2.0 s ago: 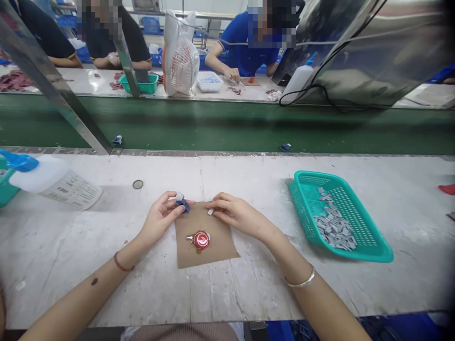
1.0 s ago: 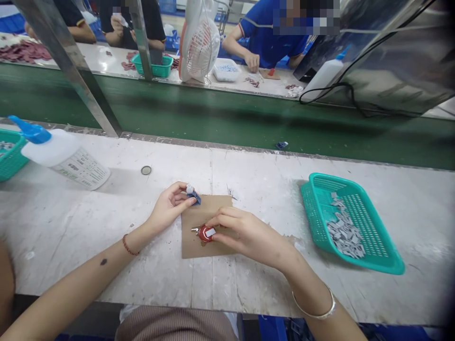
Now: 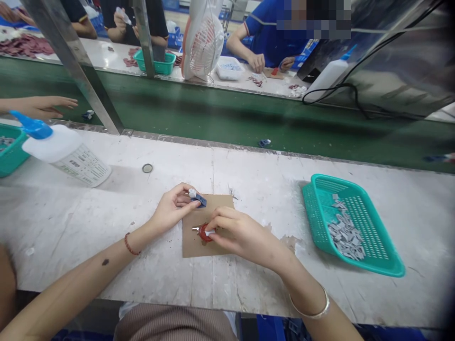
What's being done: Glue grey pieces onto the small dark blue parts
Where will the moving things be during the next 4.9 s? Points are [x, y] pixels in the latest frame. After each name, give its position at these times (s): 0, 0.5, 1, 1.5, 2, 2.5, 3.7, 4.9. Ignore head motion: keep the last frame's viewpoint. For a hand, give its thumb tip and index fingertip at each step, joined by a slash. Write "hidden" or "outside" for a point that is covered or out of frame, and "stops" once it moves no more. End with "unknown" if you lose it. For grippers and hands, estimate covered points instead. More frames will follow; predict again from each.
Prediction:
dark blue part with grey tip: [198, 198] [200, 202] [199, 203] [197, 204] [216, 208] [215, 174] [150, 121] hidden
dark blue part with grey tip: [265, 142] [265, 142] [265, 142] [265, 142] [265, 142] [265, 142] [198, 132] [203, 199]
small grey piece: [210, 232] [210, 202] [206, 204] [203, 205] hidden hidden hidden hidden
left hand: [200, 201]/[196, 195] [203, 207]/[201, 200] [203, 207]/[202, 202] [202, 209]/[202, 203] [218, 211]/[218, 206] [213, 175]/[211, 170] [199, 137]/[200, 133] [204, 200]/[198, 194]
right hand: [211, 232]/[208, 236] [212, 204]/[210, 201] [207, 204]/[205, 202] [206, 207]/[206, 207] [220, 198]/[207, 197] [241, 181]/[226, 178] [337, 226]/[339, 226] [226, 220]/[230, 217]

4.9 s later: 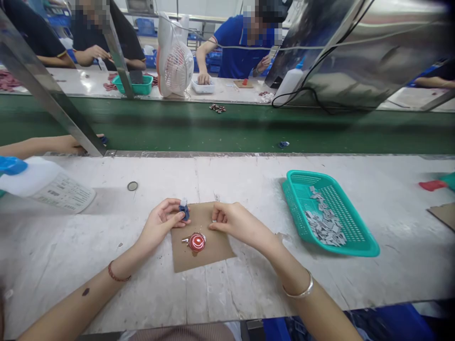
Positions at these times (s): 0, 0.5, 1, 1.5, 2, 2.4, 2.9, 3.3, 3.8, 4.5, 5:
dark blue part with grey tip: [184, 209] [177, 211] [174, 213] [170, 215] [171, 217] [171, 218] [169, 218] [167, 218] [173, 222] [200, 211] [213, 195]
small grey piece: [214, 223] [211, 218] [211, 218] [197, 241] [197, 243] [195, 241] [192, 215] [189, 217] hidden hidden hidden
left hand: [187, 211]/[181, 205] [185, 212]/[180, 206] [186, 214]/[179, 207] [185, 215]/[178, 208] [186, 217]/[179, 210] [188, 218]/[181, 214] [187, 220]/[187, 216] [187, 220]/[185, 219] [190, 224]/[193, 222] [205, 214]/[204, 215] [218, 211]/[214, 206]
right hand: [212, 226]/[215, 223] [216, 218]/[211, 224] [218, 216]/[210, 219] [198, 241]/[195, 245] [198, 242]/[196, 248] [196, 239]/[194, 245] [192, 217]/[192, 212] [188, 220]/[190, 218] [196, 206]/[190, 210] [204, 203]/[191, 203] [210, 195]/[198, 190]

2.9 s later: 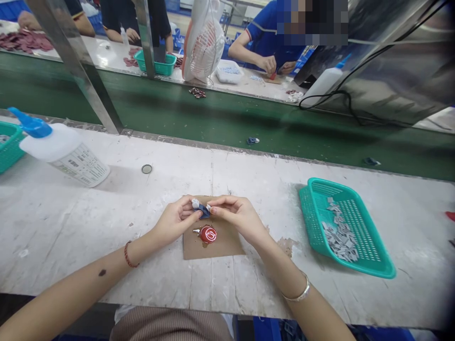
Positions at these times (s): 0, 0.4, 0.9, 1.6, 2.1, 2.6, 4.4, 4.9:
dark blue part with grey tip: [201, 208] [201, 208] [215, 214] [263, 208] [272, 191] [180, 121] [181, 116] [181, 116]
white glue bottle with blue nozzle: [65, 153] [65, 153] [65, 153] [65, 153] [65, 153] [65, 153] [65, 153] [152, 226]
left hand: [204, 211]/[203, 208] [204, 212]/[200, 211] [208, 217]/[210, 215] [227, 209]/[224, 210] [241, 208]/[235, 202] [178, 128]/[176, 119] [101, 185]/[71, 146] [156, 241]/[185, 212]
right hand: [210, 209]/[208, 205] [206, 212]/[206, 210] [218, 200]/[208, 203] [230, 197]/[213, 196] [235, 191]/[220, 183] [265, 176]/[257, 168] [261, 178]/[253, 172] [260, 179]/[253, 173]

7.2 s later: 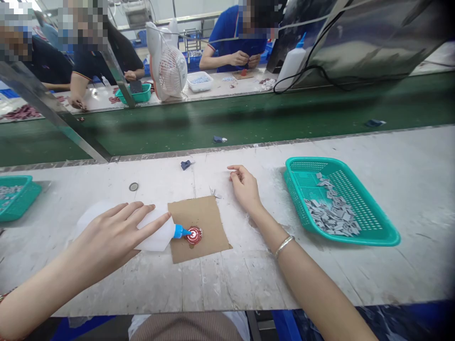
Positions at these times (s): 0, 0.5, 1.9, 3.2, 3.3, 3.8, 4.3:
dark blue part with grey tip: [220, 139] [220, 139] [212, 153] hidden [167, 183] [149, 194] [137, 207]
white glue bottle with blue nozzle: [132, 230] [132, 228] [131, 229] [65, 178] stops
right hand: [233, 174]/[227, 169] [233, 173]/[226, 169] [219, 157]/[214, 152] [204, 200]/[200, 186] [199, 204]/[193, 191] [309, 192]/[302, 187] [319, 195]/[310, 191]

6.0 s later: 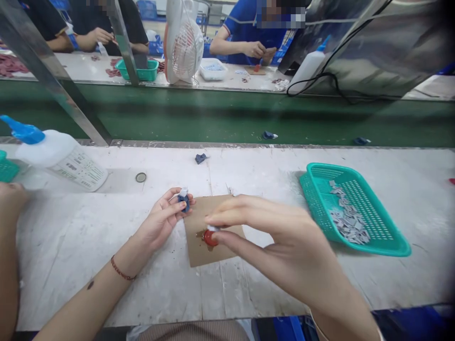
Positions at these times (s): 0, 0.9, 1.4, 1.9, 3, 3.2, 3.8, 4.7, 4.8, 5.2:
dark blue part with grey tip: [183, 200] [191, 206] [190, 207] [195, 218] [190, 213] [192, 202] [147, 116] [148, 126] hidden hidden
dark blue part with grey tip: [269, 135] [269, 135] [269, 135] [269, 135] [269, 135] [269, 135] [269, 135] [270, 74] [279, 80] [264, 192]
small grey piece: [213, 228] [229, 229] [213, 235] [214, 219] hidden hidden hidden hidden hidden hidden
left hand: [188, 201]/[184, 191] [193, 207]/[186, 201] [195, 211]/[189, 205] [199, 222]/[193, 218] [197, 217]/[195, 211] [198, 206]/[195, 201] [156, 121]/[154, 120] [185, 127]/[187, 128] [179, 131]/[184, 128] [179, 182]/[182, 176]
right hand: [217, 233]/[200, 229] [235, 231]/[229, 230] [218, 237]/[211, 235] [216, 221]/[214, 217] [197, 203]/[195, 209] [202, 191]/[189, 195] [335, 201]/[327, 201] [358, 216]/[348, 217] [357, 215]/[353, 222] [354, 208]/[341, 202]

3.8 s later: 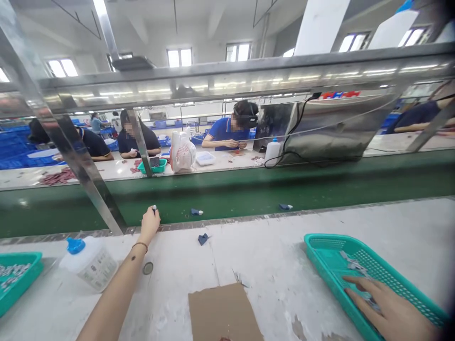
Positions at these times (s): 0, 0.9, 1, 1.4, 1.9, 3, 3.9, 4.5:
dark blue part with grey tip: [196, 212] [192, 211] [188, 220] [189, 288] outside outside outside outside
small grey piece: hidden hidden hidden hidden [259, 327] outside outside hidden
left hand: [161, 208]/[160, 207] [184, 212]/[186, 212] [179, 216]/[183, 214] [179, 274]/[182, 267] outside outside outside outside
right hand: [343, 284]/[338, 284] [377, 306]/[367, 309] [374, 304]/[376, 318] [353, 298]/[341, 289] [270, 336]/[257, 325] outside outside outside

